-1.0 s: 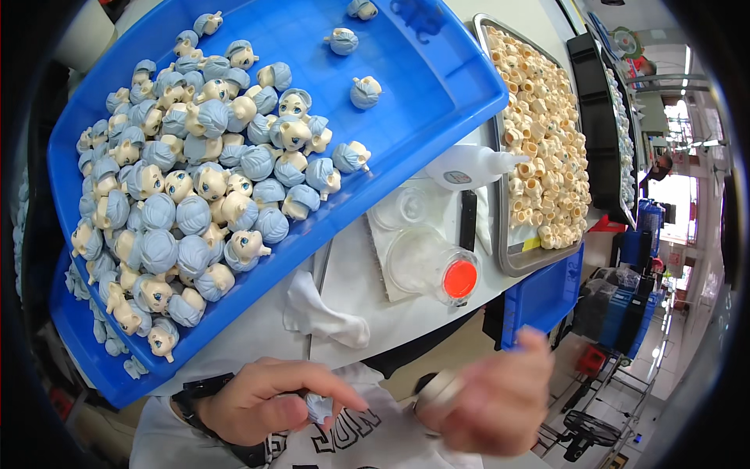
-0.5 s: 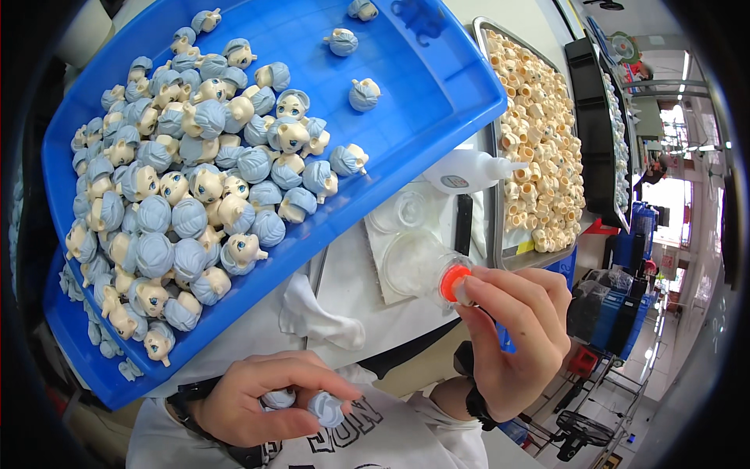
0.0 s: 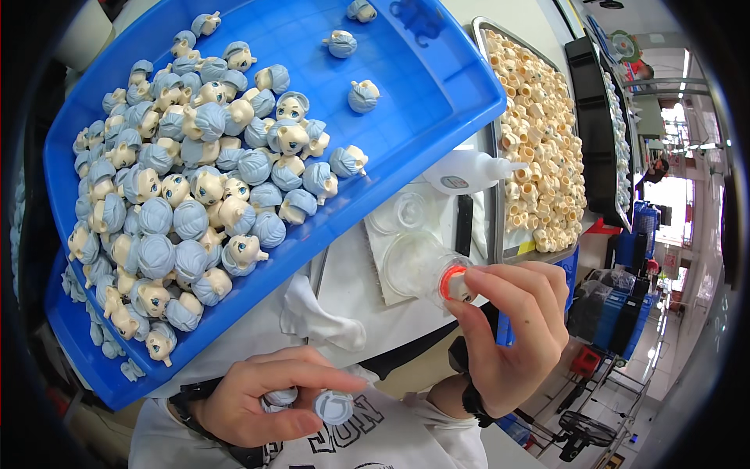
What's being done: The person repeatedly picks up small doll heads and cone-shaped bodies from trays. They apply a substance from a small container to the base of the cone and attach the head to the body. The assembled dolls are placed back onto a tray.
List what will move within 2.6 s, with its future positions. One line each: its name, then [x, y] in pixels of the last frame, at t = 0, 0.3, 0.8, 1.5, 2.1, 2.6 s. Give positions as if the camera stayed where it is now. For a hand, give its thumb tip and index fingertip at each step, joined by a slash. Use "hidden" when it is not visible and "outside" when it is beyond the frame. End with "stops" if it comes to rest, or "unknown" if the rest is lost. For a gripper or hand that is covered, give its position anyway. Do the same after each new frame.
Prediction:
cream doll head: [461, 286] [462, 294] [469, 297] [353, 405] [351, 384] [365, 411]
light blue doll hair cap: [334, 407] [328, 406] [329, 401] [333, 392] [340, 384] [351, 413]
bunch of light blue doll hair pieces: [279, 399] [275, 394] [273, 390] [273, 386] [286, 378] [306, 403]
left hand: [323, 424]/[342, 385] [315, 424]/[332, 383] [312, 419]/[337, 375] [326, 423]/[328, 370] [340, 398]/[339, 328] [345, 425]/[363, 396]
right hand: [459, 305]/[480, 276] [457, 309]/[482, 281] [457, 312]/[487, 290] [345, 415]/[366, 397] [327, 397]/[350, 360] [334, 450]/[363, 386]

